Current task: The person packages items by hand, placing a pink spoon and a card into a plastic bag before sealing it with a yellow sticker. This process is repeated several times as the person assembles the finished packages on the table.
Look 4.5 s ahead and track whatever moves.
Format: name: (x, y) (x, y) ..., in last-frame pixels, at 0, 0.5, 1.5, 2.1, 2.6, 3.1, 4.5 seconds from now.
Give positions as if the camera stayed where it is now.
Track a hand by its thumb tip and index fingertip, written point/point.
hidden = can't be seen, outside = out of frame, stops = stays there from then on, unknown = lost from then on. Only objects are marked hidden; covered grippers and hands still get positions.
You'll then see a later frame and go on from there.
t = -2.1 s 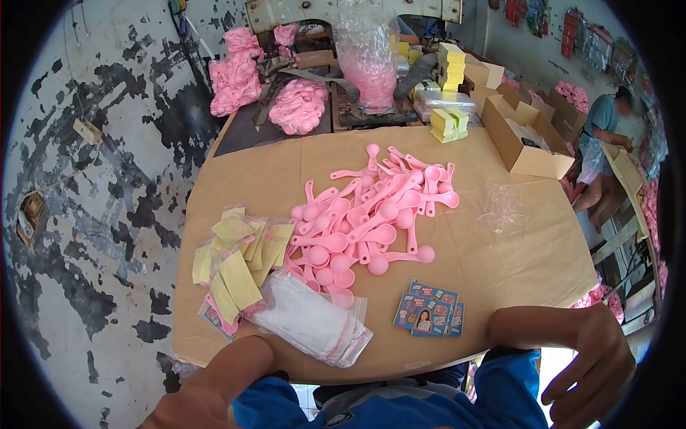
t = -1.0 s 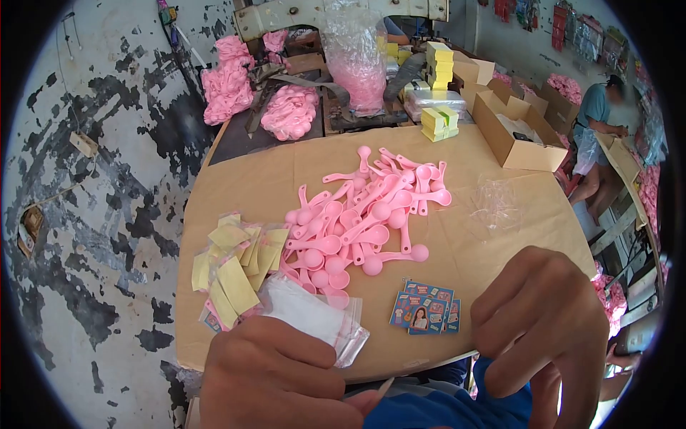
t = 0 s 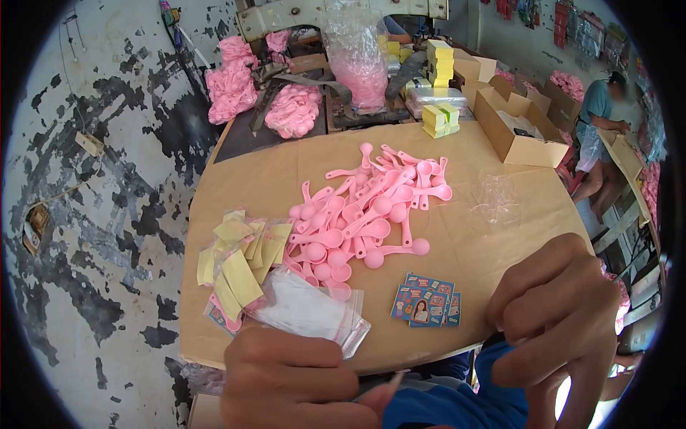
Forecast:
left hand: outside (66, 309)/(31, 249) (169, 126)/(187, 83) (140, 150)/(163, 124) (84, 192)/(90, 150) (165, 129)/(188, 97) outside

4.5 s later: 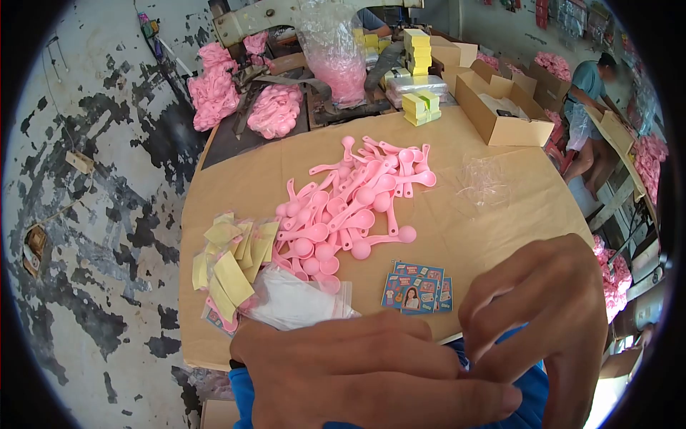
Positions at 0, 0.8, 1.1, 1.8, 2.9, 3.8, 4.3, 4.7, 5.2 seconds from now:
clear plastic bag: hidden hidden hidden hidden hidden (290, 308) (292, 294) (300, 299) (309, 193)
blue printed card with yellow back: (413, 287) (413, 287) (413, 287) (413, 287) (413, 287) (413, 287) (413, 287) (413, 287) (408, 275)
left hand: outside/(521, 424) (405, 427)/(415, 403) (154, 160)/(193, 91) (152, 131)/(162, 106) unknown
right hand: outside/(475, 380) (509, 418)/(491, 397) (649, 204)/(587, 179) (582, 46)/(531, 29) (569, 356)/(551, 319) (311, 299)/(324, 283) (319, 265)/(325, 262) (350, 283)/(341, 279) (417, 279)/(421, 261)

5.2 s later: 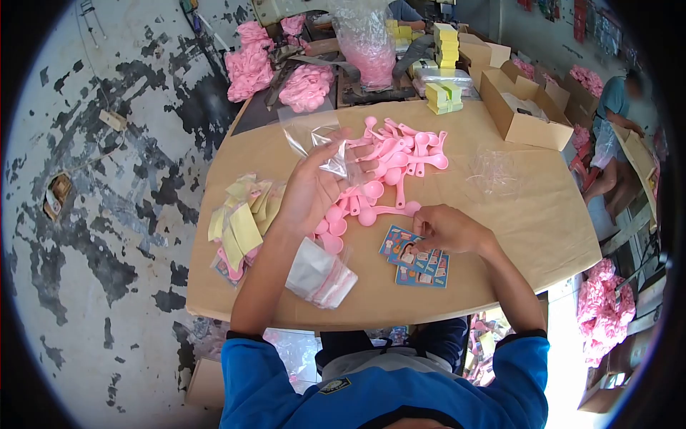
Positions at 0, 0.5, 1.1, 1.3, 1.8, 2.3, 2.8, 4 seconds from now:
clear plastic bag: (319, 145) (316, 166) (283, 158) (293, 162) (309, 154) (329, 175) (337, 167) (349, 175)
blue printed card with yellow back: (409, 249) (405, 202) (380, 179) (372, 182) (362, 189) (354, 187) (307, 177) (340, 188)
left hand: (332, 144)/(348, 131) (314, 154)/(336, 148) (317, 156)/(319, 150) (326, 157)/(331, 152) (340, 168)/(343, 158) (333, 162)/(352, 160) (339, 174)/(324, 150) (349, 178)/(352, 160)
right hand: (415, 249)/(421, 233) (406, 196)/(408, 194) (380, 178)/(379, 172) (377, 181)/(376, 175) (372, 192)/(368, 195) (370, 187)/(366, 192) (419, 160)/(417, 151) (390, 170)/(382, 169)

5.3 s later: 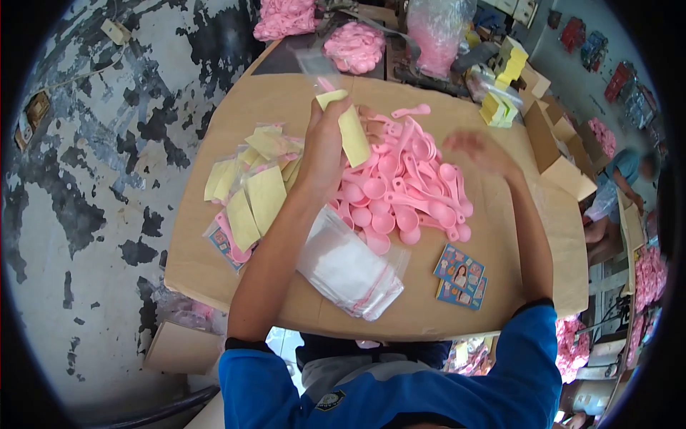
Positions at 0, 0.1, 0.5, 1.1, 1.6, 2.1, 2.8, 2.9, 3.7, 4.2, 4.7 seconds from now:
clear plastic bag: (338, 110) (354, 115) (390, 140) (471, 247) (469, 254) (464, 261) (434, 245) (443, 257) (449, 264) (445, 267) (454, 264)
blue printed card with yellow back: (347, 129) (362, 134) (390, 163) (460, 269) (465, 272) (456, 279) (434, 263) (441, 277) (448, 276) (445, 280) (455, 273)
pink plastic spoon: (328, 88) (350, 89) (390, 116) (470, 241) (468, 248) (464, 256) (448, 239) (445, 236) (448, 244) (445, 244) (453, 236)
pile of pink spoons: (399, 180) (399, 180) (424, 197) (419, 183) stops
left hand: (347, 97)/(363, 106) (360, 99)/(372, 105) (395, 128)/(401, 125) (460, 235)/(460, 239) (460, 217)/(462, 201) (453, 225)/(459, 209) (429, 192)/(438, 187) (428, 204)/(436, 196) (444, 230)/(451, 222) (443, 229)/(447, 216) (443, 232)/(451, 226)
right hand: (452, 143)/(443, 142) (444, 113)/(442, 109) (420, 143)/(411, 136) (491, 205)/(481, 203) (477, 214)/(477, 199) (478, 215)/(481, 209) (511, 205)/(503, 191) (465, 244)/(459, 225) (463, 244)/(458, 231) (456, 250)/(448, 235) (471, 239)/(462, 224)

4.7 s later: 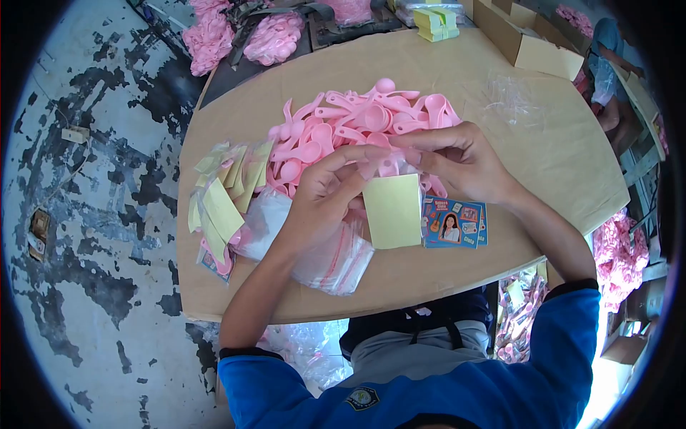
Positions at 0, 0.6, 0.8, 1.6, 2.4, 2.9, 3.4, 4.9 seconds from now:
clear plastic bag: (391, 201) (384, 205) (385, 205) (390, 200) (301, 207) (250, 199) stops
blue printed card with yellow back: (393, 211) (385, 213) (387, 213) (389, 209) (306, 214) (251, 204) stops
clear plastic bag: hidden hidden hidden hidden hidden (300, 245) (302, 237) (281, 152)
blue printed card with yellow back: (451, 223) (451, 223) (451, 223) (451, 223) (451, 223) (451, 223) (451, 223) (390, 165)
left hand: (369, 168)/(384, 157) (359, 173)/(375, 171) (362, 177)/(375, 175) (381, 203)/(362, 191) (246, 235)/(230, 203) (267, 234)/(255, 192) (262, 241)/(255, 212) (316, 138)/(320, 122)
right hand: (417, 162)/(394, 149) (435, 173)/(414, 179) (431, 171)/(411, 175) (431, 167)/(416, 159) (304, 183)/(296, 163) (310, 222)/(311, 201) (330, 188)/(347, 190) (392, 164)/(377, 153)

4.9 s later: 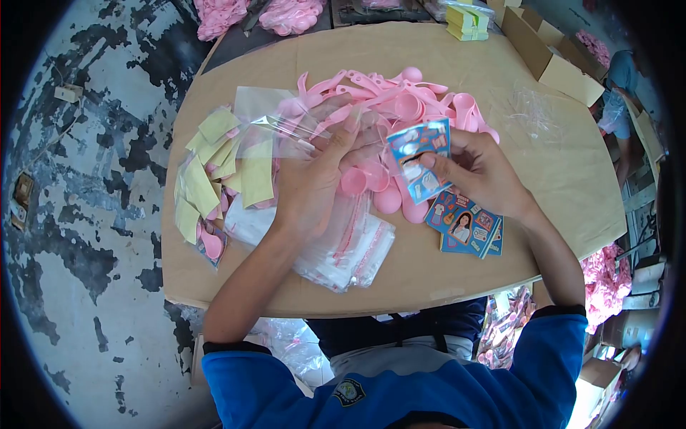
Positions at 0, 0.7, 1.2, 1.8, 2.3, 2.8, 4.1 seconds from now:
clear plastic bag: (305, 127) (324, 129) (359, 166) (360, 145) (347, 150) (350, 154) (403, 186)
blue printed card with yellow back: (421, 160) (414, 172) (379, 166) (297, 147) (307, 148) (315, 150) hidden
left hand: (353, 116)/(353, 100) (392, 148)/(385, 122) (411, 167)/(405, 145) (382, 158)/(345, 92) (387, 157)/(359, 106) (395, 168)/(368, 113) (451, 228)/(421, 129)
right hand: (428, 160)/(411, 144) (423, 179)/(420, 174) (424, 189)/(410, 182) (467, 150)/(469, 147) (450, 130)/(464, 111) (464, 128)/(475, 118) (418, 129)/(432, 124)

